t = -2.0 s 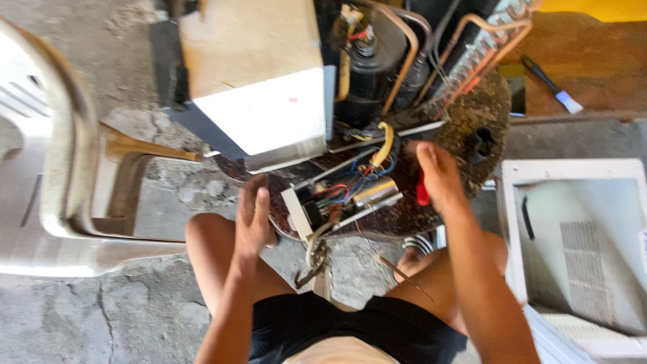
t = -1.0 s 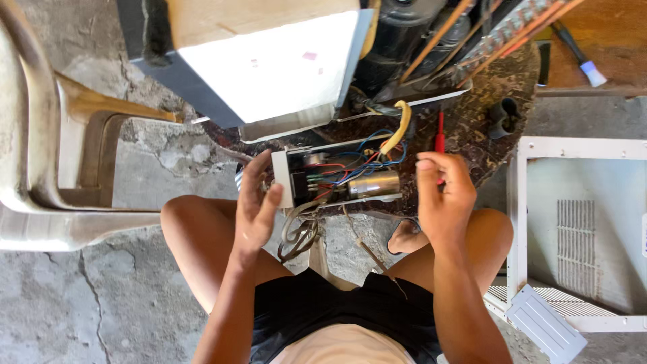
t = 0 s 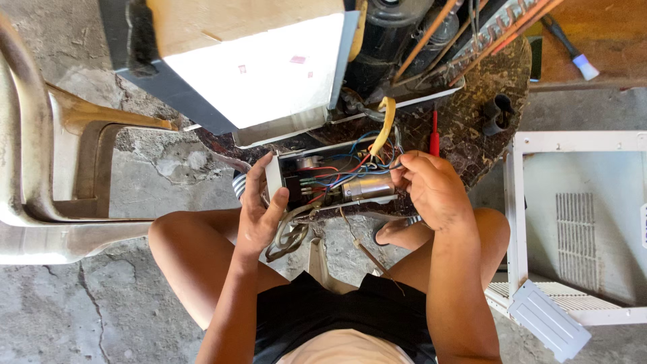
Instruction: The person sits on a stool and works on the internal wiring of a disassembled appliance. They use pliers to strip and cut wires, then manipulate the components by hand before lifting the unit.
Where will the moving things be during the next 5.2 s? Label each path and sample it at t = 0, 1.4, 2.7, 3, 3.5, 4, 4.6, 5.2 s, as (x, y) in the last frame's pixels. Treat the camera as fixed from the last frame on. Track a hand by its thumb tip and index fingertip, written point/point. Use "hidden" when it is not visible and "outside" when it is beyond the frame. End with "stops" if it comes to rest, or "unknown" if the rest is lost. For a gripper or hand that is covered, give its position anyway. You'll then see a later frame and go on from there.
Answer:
metal control box with capacitor and wiring: (332, 179) (329, 178) (308, 176) (294, 168) (295, 169) (306, 160) (301, 160) (310, 160)
left hand: (286, 189)/(271, 156) (281, 195)/(264, 160) (341, 203)/(357, 183) (309, 203)/(336, 198) (351, 208)/(347, 176) (376, 206)/(334, 126) (372, 204)/(333, 119) (372, 206)/(333, 120)
right hand: (411, 157)/(401, 162) (404, 133)/(392, 119) (373, 126)/(364, 130) (386, 145)/(378, 141) (362, 168)/(365, 153) (378, 154)/(379, 143) (357, 165)/(354, 161) (364, 169)/(358, 167)

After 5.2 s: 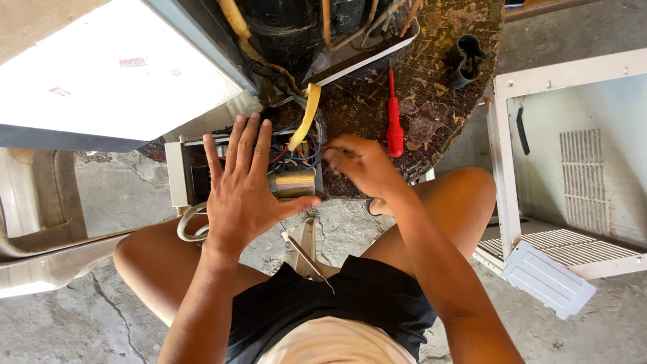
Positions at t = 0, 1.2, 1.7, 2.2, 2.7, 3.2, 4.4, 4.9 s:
thin brown wire with green connector: (323, 152) (353, 156) (359, 156) (352, 138) (343, 148) (334, 150) (332, 135) (335, 147)
left hand: (323, 206)/(262, 120) (299, 169)/(275, 123) (329, 153)/(344, 153) (342, 156)/(338, 150) (338, 153)/(340, 146) (330, 155)/(332, 150) (330, 135)/(332, 123) (327, 138)/(331, 138)
right hand: (327, 159)/(323, 156) (373, 162)/(369, 167) (380, 163)/(376, 167) (367, 125)/(364, 125) (348, 153)/(352, 145) (341, 153)/(338, 154) (332, 145)/(332, 136) (336, 153)/(338, 149)

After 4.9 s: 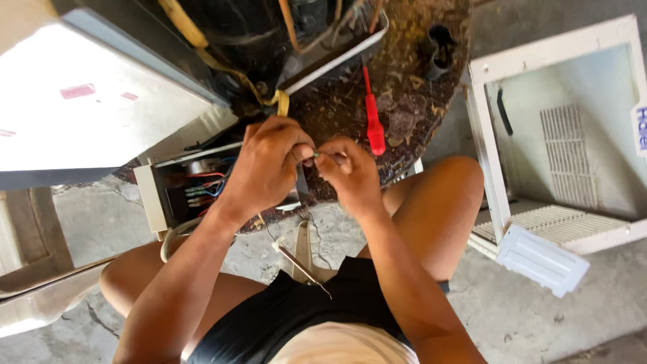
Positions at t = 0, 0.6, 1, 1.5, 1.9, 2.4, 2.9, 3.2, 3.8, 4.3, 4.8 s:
thin brown wire with green connector: (314, 155) (323, 152) (327, 156) (333, 164) (336, 156) (323, 149) (318, 155) (319, 156) (319, 160) (319, 163) (332, 140)
left hand: (305, 148)/(308, 147) (315, 157)/(317, 150) (319, 152)/(312, 149) (332, 175)/(327, 157) (326, 165)/(318, 159) (262, 164)/(269, 143) (294, 211)/(278, 187) (297, 210)/(283, 189) stops
right hand: (317, 161)/(319, 156) (331, 157)/(334, 155) (340, 159)/(340, 161) (341, 162)/(342, 162) (348, 155)/(358, 160) (344, 147)/(334, 153) (308, 173)/(300, 166) (309, 175)/(304, 164) (315, 174)/(302, 169) (313, 172)/(303, 166) (317, 161)/(313, 163)

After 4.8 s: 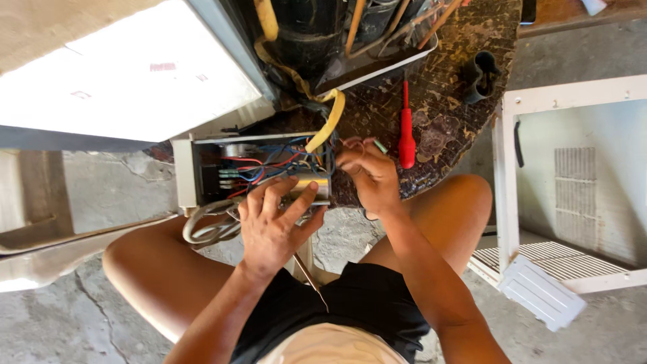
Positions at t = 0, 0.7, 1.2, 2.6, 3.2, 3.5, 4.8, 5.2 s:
thin brown wire with green connector: (362, 143) (351, 136) (336, 137) stops
left hand: (319, 209)/(314, 185) (336, 190)/(305, 142) (303, 155)/(294, 152) (306, 174)/(296, 126) (313, 174)/(300, 126) stops
right hand: (343, 160)/(339, 162) (351, 138)/(352, 136) (341, 156)/(342, 129) (319, 154)/(321, 168) (321, 158)/(316, 165) (323, 159)/(323, 166) (323, 155)/(313, 157) (322, 159)/(313, 162)

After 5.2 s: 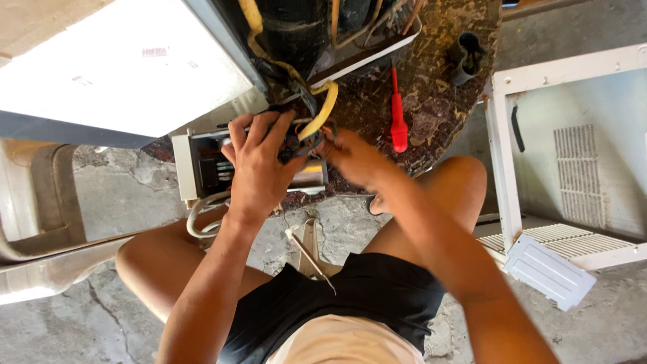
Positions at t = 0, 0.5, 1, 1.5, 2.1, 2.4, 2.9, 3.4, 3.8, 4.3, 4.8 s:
metal control box with capacitor and wiring: (249, 162) (247, 160) (248, 161) (251, 159) (256, 155) (256, 155) (255, 155) (249, 158) (252, 158) (262, 161) (266, 163)
thin brown wire with green connector: (328, 130) (327, 131) (330, 126) (325, 123) (327, 122) (324, 122) (324, 122) (323, 123) (328, 124) (329, 120) (299, 128)
left hand: (305, 164)/(291, 116) (302, 162)/(290, 113) (303, 157)/(290, 110) (302, 152)/(292, 108) (301, 151)/(292, 105) (300, 152)/(293, 105) (302, 152)/(294, 108) (303, 151)/(294, 108) (303, 152)/(295, 109) (307, 159)/(290, 109) (322, 198)/(299, 186)
right hand: (316, 150)/(309, 154) (310, 146)/(302, 146) (317, 146)/(314, 153) (315, 138)/(311, 147) (310, 146)/(311, 150) (310, 143)/(306, 146) (304, 135)/(296, 134) (305, 142)/(295, 138) (307, 140)/(296, 134) (332, 130)/(321, 125) (377, 139)/(372, 121)

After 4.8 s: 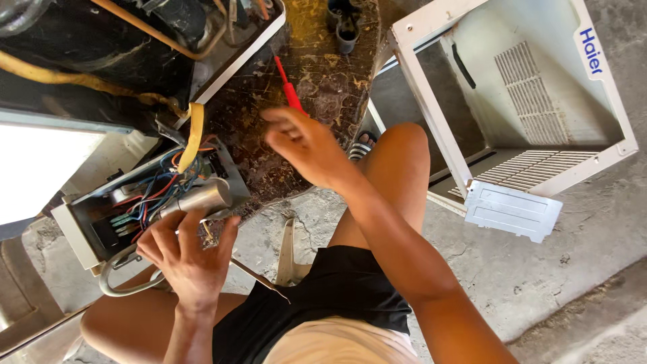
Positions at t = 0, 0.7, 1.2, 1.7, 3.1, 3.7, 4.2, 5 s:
metal control box with capacitor and wiring: (152, 202) (145, 207) (98, 235) (84, 238) (145, 190) (147, 194) (148, 195) (145, 202)
long-nose pliers: hidden hidden hidden hidden (297, 184) (273, 171) (269, 170) (269, 167)
left hand: (233, 217)/(200, 214) (147, 239)/(140, 249) (93, 258)/(95, 258) (86, 250)/(115, 256) (216, 198)/(204, 210) (227, 189)/(176, 143) (249, 186)/(192, 150) (211, 164)/(203, 156)
right hand: (272, 139)/(267, 120) (238, 245)/(243, 155) (217, 188)/(220, 155) unknown

